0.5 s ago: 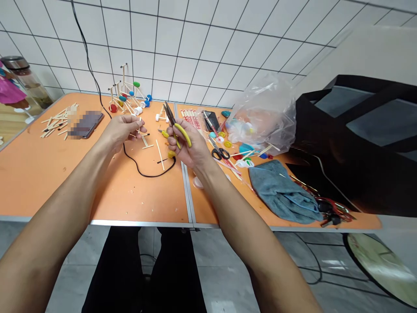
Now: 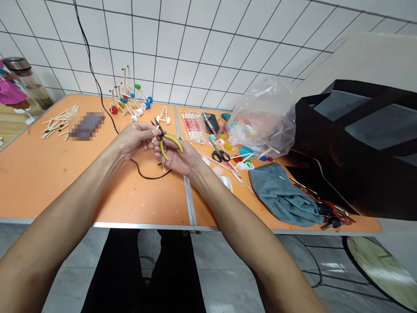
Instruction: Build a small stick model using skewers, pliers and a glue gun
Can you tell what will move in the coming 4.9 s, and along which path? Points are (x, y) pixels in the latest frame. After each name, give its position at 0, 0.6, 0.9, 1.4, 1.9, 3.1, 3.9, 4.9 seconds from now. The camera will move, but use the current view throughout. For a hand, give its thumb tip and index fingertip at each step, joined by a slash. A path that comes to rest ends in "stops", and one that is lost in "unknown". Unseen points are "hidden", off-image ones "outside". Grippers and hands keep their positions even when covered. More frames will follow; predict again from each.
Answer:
right hand: (160, 138)/(158, 135) (157, 138)/(156, 141) (158, 138)/(154, 141) (161, 142)/(153, 139) (168, 146)/(157, 141) (161, 143)/(159, 145) (160, 139)/(159, 143) (160, 138)/(160, 142)

